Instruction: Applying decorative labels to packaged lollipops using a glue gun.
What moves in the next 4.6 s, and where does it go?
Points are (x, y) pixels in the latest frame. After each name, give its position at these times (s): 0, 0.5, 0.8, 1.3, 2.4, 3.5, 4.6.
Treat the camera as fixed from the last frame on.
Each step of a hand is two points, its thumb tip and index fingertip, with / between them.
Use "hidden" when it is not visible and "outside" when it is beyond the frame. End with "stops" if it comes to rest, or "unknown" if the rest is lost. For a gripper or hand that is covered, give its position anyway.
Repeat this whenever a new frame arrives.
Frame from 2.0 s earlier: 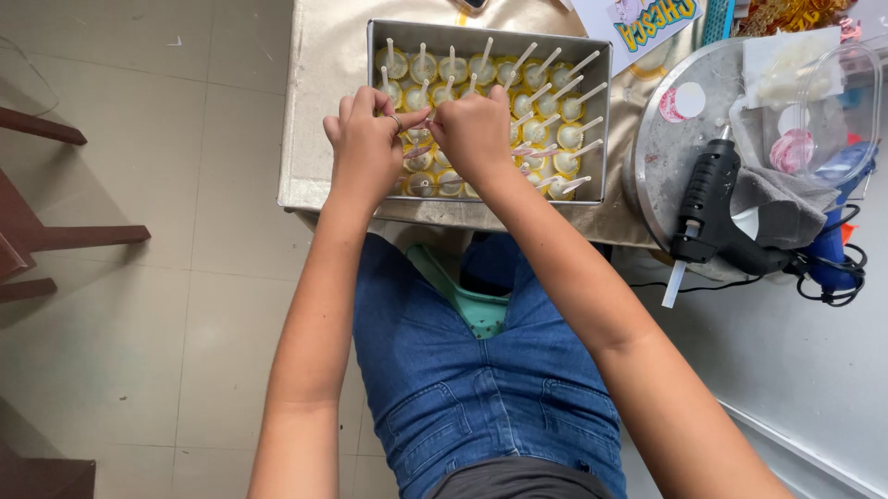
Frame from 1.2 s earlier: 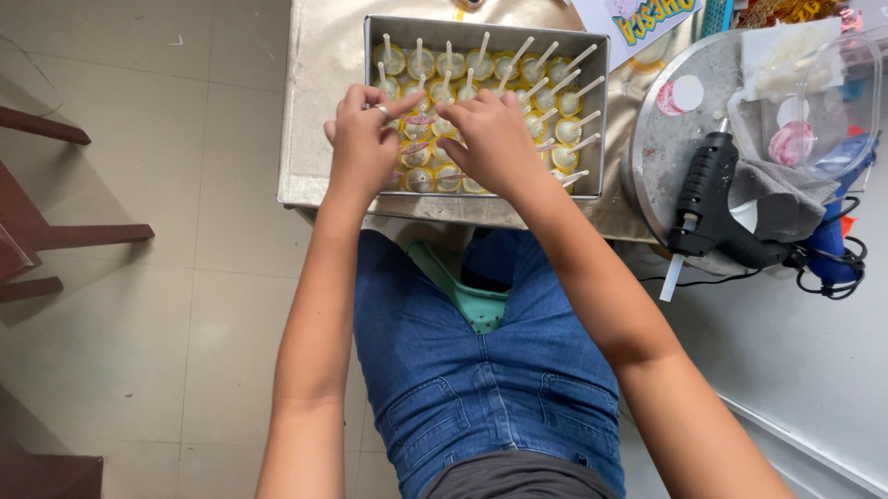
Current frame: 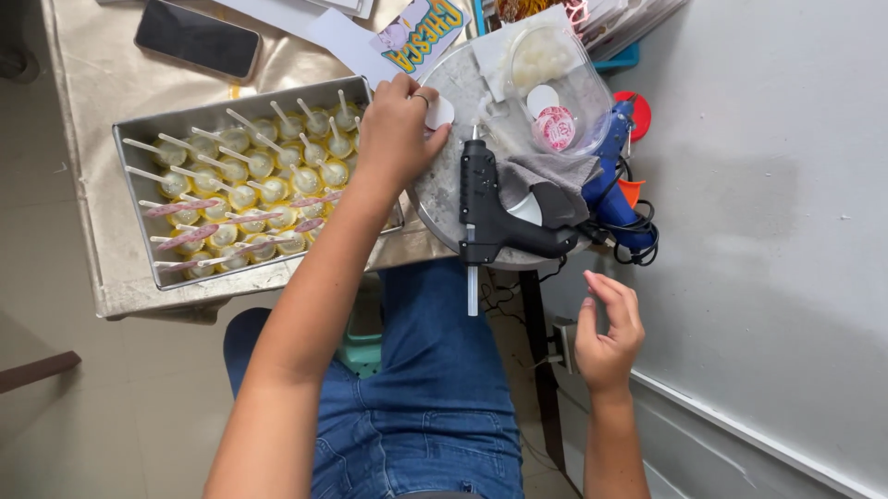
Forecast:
black hot glue gun: (486, 208) (486, 208) (486, 208) (486, 208) (486, 208) (526, 237) (535, 228)
round pink and white label: (438, 112) (420, 105) (420, 126) (407, 153) (401, 217) (431, 195) (454, 178)
round pink and white label: hidden hidden hidden (421, 174) (430, 206) stops
left hand: (446, 128)/(434, 100) (435, 112)/(422, 93) (384, 120)/(407, 129) (397, 157)/(397, 148) (385, 220)/(381, 213) (414, 197)/(416, 179) (453, 175)/(444, 154)
right hand: (588, 297)/(588, 274) (571, 282)/(573, 261) (520, 227)/(523, 197) (427, 181)/(425, 153) (545, 275)/(529, 224) (544, 268)/(543, 229) (523, 261)/(523, 242)

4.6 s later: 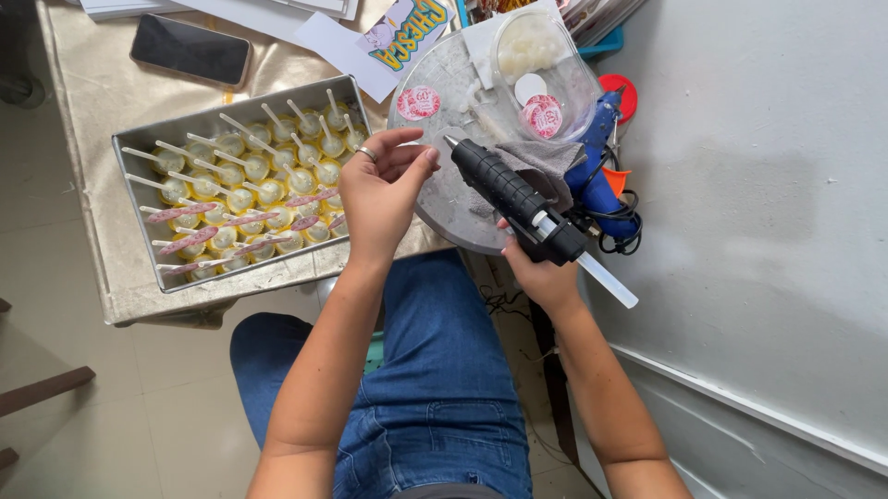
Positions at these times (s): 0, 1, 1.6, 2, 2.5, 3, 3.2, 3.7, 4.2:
black hot glue gun: (516, 202) (519, 215) (472, 208) (478, 207) (512, 199) stops
round pink and white label: (431, 157) (434, 137) (380, 153) (379, 181) (398, 259) (385, 277) (388, 284) (394, 317) (390, 305)
left hand: (429, 152)/(421, 133) (412, 143)/(402, 128) (356, 161)/(349, 144) (354, 190)/(345, 167) (364, 259)/(358, 227) (355, 282)/(346, 250) (360, 287)/(353, 256) (366, 315)/(367, 278) (364, 302)/(367, 267)
right hand: (507, 237)/(505, 218) (511, 246)/(511, 234) (495, 252)/(495, 198) (504, 253)/(510, 189) (458, 264)/(450, 211) (459, 298)/(441, 321) (433, 272)/(409, 263) (454, 252)/(443, 249) (413, 303)/(412, 298)

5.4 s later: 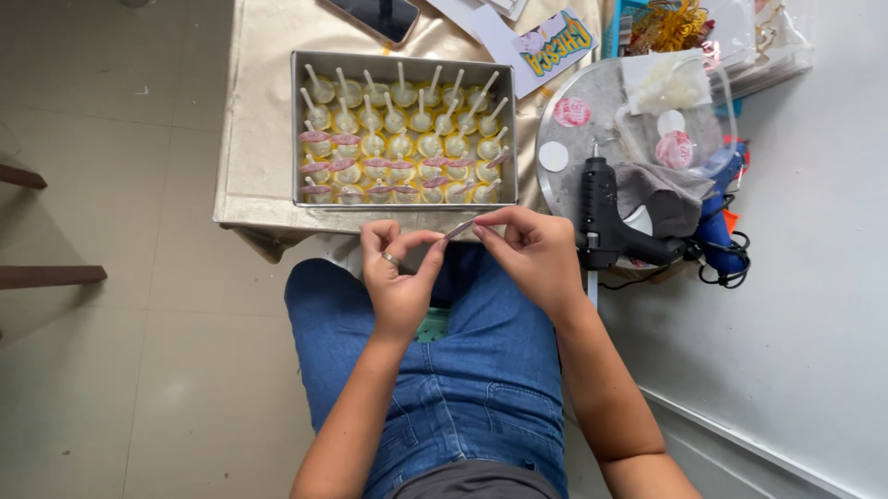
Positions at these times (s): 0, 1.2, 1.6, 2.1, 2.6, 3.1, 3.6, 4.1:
round pink and white label: (459, 229) (373, 129) stops
left hand: (445, 244)/(435, 237) (358, 120)/(376, 103) (366, 119)/(368, 115) (358, 127)/(379, 113) stops
right hand: (480, 231)/(480, 221) (390, 137)/(390, 133) (393, 136)/(394, 130) (391, 132)/(392, 129) (394, 130)/(395, 128) (394, 124)/(395, 126) (388, 128)/(390, 122) (386, 126)/(392, 129)

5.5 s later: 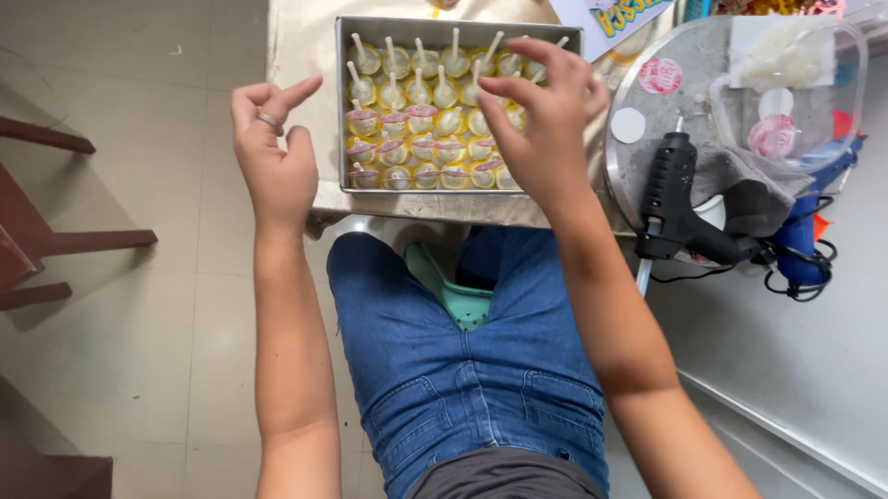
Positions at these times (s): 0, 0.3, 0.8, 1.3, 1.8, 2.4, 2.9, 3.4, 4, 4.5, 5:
black hot glue gun: (672, 202) (672, 202) (672, 202) (672, 202) (672, 202) (672, 202) (676, 209) (686, 216) (867, 190) (715, 265) (675, 250)
round pink and white label: (627, 125) (627, 125) (622, 126) (654, 196) (643, 212) (617, 144) (612, 131) (608, 139) (611, 141) (642, 164) (672, 169)
left hand: (294, 137)/(313, 77) (487, 125)/(517, 91) (597, 130)/(617, 118) (636, 194)/(636, 183) (640, 233)/(632, 213) (610, 140)/(623, 120) (603, 128)/(602, 118) (599, 134)/(597, 128) (600, 138)/(599, 129) (630, 163)/(631, 151) (666, 168)/(673, 150)
right hand: (483, 103)/(486, 90) (717, 234)/(707, 219) (745, 291)/(739, 279) (688, 219)/(704, 204) (647, 244)/(668, 243) (696, 264)/(725, 208) (705, 262)/(706, 210) (712, 267)/(717, 222) (784, 253)/(829, 196) (681, 293)/(689, 274) (645, 281)/(647, 268)

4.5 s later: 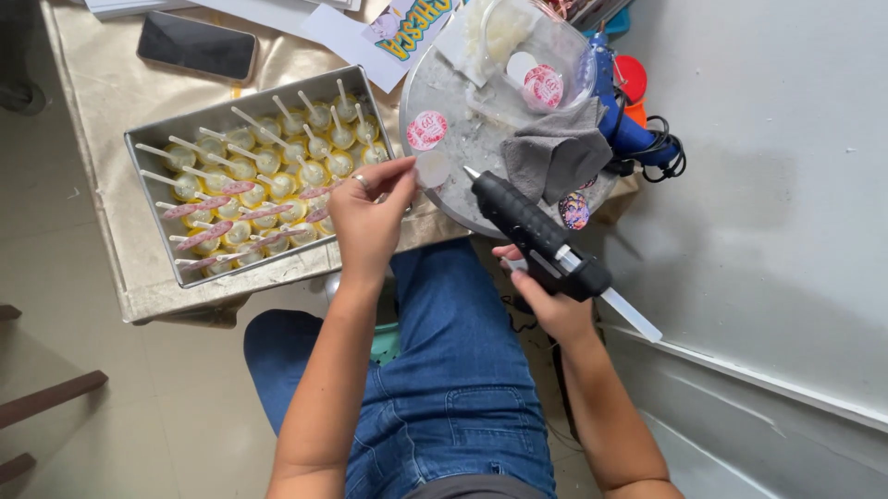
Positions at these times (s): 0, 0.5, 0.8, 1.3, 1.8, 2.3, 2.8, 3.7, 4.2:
black hot glue gun: (534, 236) (510, 230) (510, 232) (511, 233) (508, 245) (499, 186) (517, 189) (533, 183) (533, 183)
round pink and white label: (431, 169) (439, 168) (446, 180) (446, 178) (421, 151) (401, 174) (397, 190) (402, 244) (384, 231)
left hand: (411, 174)/(412, 162) (423, 172)/(422, 155) (430, 176)/(394, 152) (431, 175)/(401, 160) (398, 157)/(363, 150) (369, 178)/(344, 168) (372, 201)/(346, 200) (381, 249)/(354, 240) (389, 262)/(381, 249)
right hand: (516, 273)/(513, 253) (494, 270)/(489, 257) (495, 269)/(490, 258) (497, 269)/(492, 261) (496, 277)/(496, 271) (525, 225)/(527, 184) (545, 252)/(539, 177) (422, 248)/(428, 248) (402, 241)/(408, 247)

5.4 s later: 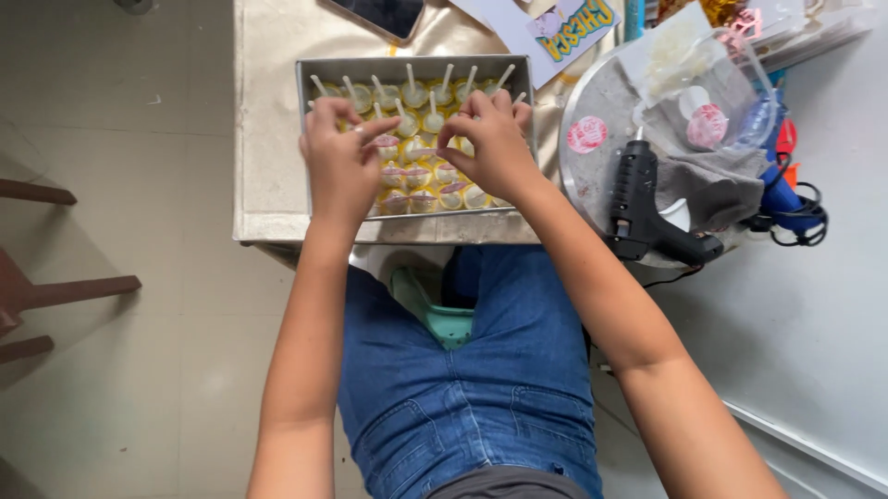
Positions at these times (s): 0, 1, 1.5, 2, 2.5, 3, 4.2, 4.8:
left hand: (370, 148)/(395, 122) (407, 152)/(403, 145) (414, 157)/(408, 150) (410, 152)/(401, 152) (405, 152)/(397, 154) (406, 152)/(397, 153) (409, 151)/(398, 152) (405, 149)/(396, 146)
right hand: (438, 156)/(445, 148) (441, 110)/(449, 106) (425, 127)/(428, 123) (420, 144)/(430, 138) (420, 142)/(430, 138) (435, 142)/(439, 133) (429, 132)/(432, 137) (436, 117)/(438, 113)

